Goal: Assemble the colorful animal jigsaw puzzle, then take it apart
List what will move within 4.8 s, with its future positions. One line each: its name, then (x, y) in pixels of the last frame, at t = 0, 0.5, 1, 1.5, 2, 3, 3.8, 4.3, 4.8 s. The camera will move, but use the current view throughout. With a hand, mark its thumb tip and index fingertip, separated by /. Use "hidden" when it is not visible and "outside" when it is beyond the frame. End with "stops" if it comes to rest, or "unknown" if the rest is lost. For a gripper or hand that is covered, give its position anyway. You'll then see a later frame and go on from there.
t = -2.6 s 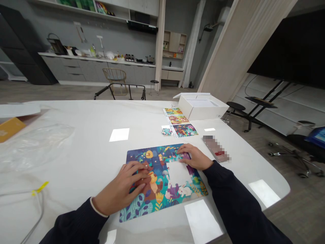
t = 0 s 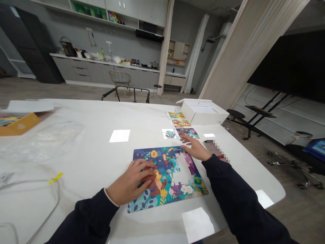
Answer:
turquoise puzzle piece with white markings: (171, 134) (170, 134) (187, 160) (181, 179) (178, 176) (177, 176) (176, 173) stops
right hand: (181, 145)/(179, 136) (171, 137)/(169, 131) (187, 164)/(184, 157) (184, 184)/(179, 178) (183, 185)/(176, 180) (184, 181)/(176, 181) (182, 155)/(177, 145) (172, 137)/(170, 132) (176, 136)/(175, 130)

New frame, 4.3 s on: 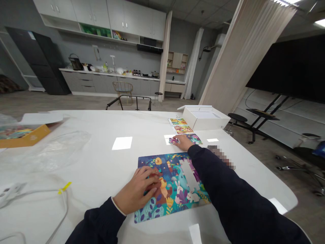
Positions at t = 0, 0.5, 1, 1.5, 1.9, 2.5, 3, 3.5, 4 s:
pink and purple puzzle piece: (173, 140) (177, 138) (191, 162) (188, 164) stops
right hand: (175, 143)/(173, 139) (179, 143)/(178, 136) (193, 165)/(191, 158) (192, 166)/(186, 162) (191, 166)/(186, 157) (189, 166)/(185, 161) (188, 166)/(182, 163) (188, 156)/(185, 147) (175, 143)/(172, 138)

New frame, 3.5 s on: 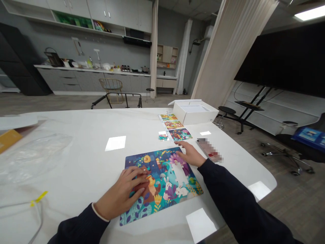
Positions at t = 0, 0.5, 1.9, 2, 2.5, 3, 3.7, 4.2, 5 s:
teal and magenta puzzle piece: (163, 137) (162, 136) (182, 168) (182, 168) (180, 169) stops
turquoise puzzle piece: hidden hidden (165, 136) (165, 136) (165, 136) (162, 137) (179, 168) (184, 179) (183, 178)
right hand: (176, 151)/(173, 142) (165, 139)/(161, 134) (183, 172)/(176, 166) (183, 172)/(176, 166) (181, 173)/(177, 171) (164, 141)/(161, 136) (181, 173)/(177, 165) (184, 184)/(179, 177) (186, 182)/(178, 179)

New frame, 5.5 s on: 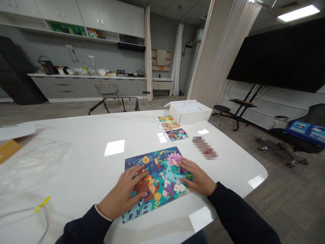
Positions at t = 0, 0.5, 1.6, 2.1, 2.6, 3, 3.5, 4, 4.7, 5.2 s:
bunch of puzzle pieces with dark blue corner piece on top: hidden hidden (124, 162) (124, 162) (123, 161) (122, 163) (122, 162) (122, 163) (123, 165) (121, 169)
left hand: (145, 192)/(149, 173) (140, 199)/(142, 171) (124, 161)/(126, 157) (122, 164)/(122, 159) (122, 164)/(122, 158) (122, 166)/(123, 161) (121, 166)/(124, 160) (122, 167)/(126, 161) (121, 167)/(126, 164) (122, 174)/(129, 161)
right hand: (181, 179)/(176, 163) (175, 180)/(170, 163) (171, 150)/(169, 147) stops

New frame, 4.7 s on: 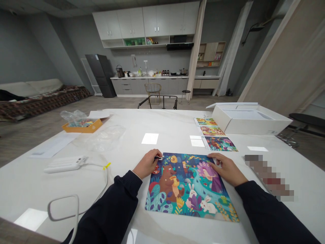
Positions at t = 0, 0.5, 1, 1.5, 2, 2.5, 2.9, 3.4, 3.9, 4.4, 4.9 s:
bunch of puzzle pieces with dark blue corner piece on top: (158, 158) (156, 161) (156, 160) (156, 160) (155, 160) (156, 160) (156, 161) (156, 163) (155, 159) (154, 159) (156, 169)
left hand: (157, 160)/(161, 158) (157, 166)/(164, 156) (155, 166)/(161, 156) (154, 166)/(159, 157) (157, 165)/(160, 157) (158, 164)/(161, 157) (159, 165)/(161, 159) (159, 168)/(160, 165) (160, 161)/(160, 158) (159, 161)/(159, 158) (157, 174)/(159, 168)
right hand: (209, 162)/(207, 157) (209, 161)/(207, 157) (209, 162)/(207, 157) (209, 162)/(207, 157) (209, 161)/(207, 155) (165, 180)/(160, 168) (167, 178)/(161, 169) (161, 189)/(155, 178) (162, 189)/(156, 181) (162, 186)/(159, 183) (162, 188)/(159, 185)

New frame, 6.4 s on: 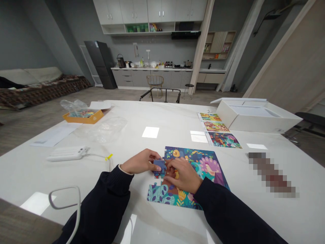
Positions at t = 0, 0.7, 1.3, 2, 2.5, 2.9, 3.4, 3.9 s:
bunch of puzzle pieces with dark blue corner piece on top: (159, 166) (156, 169) (154, 193) (152, 185) (171, 149) (183, 161) (182, 162) (195, 160)
left hand: (163, 171)/(162, 166) (160, 179)/(161, 165) (151, 203)/(157, 183) (155, 198)/(158, 179) (178, 153)/(176, 147) (189, 167)/(186, 154) (190, 168)/(187, 158) (203, 168)/(200, 157)
right hand: (165, 178)/(169, 173) (165, 182)/(169, 174) (167, 203)/(168, 184) (167, 206)/(166, 185) (222, 146)/(225, 149) (210, 157)/(209, 150) (212, 158)/(214, 150) (213, 155)/(213, 150)

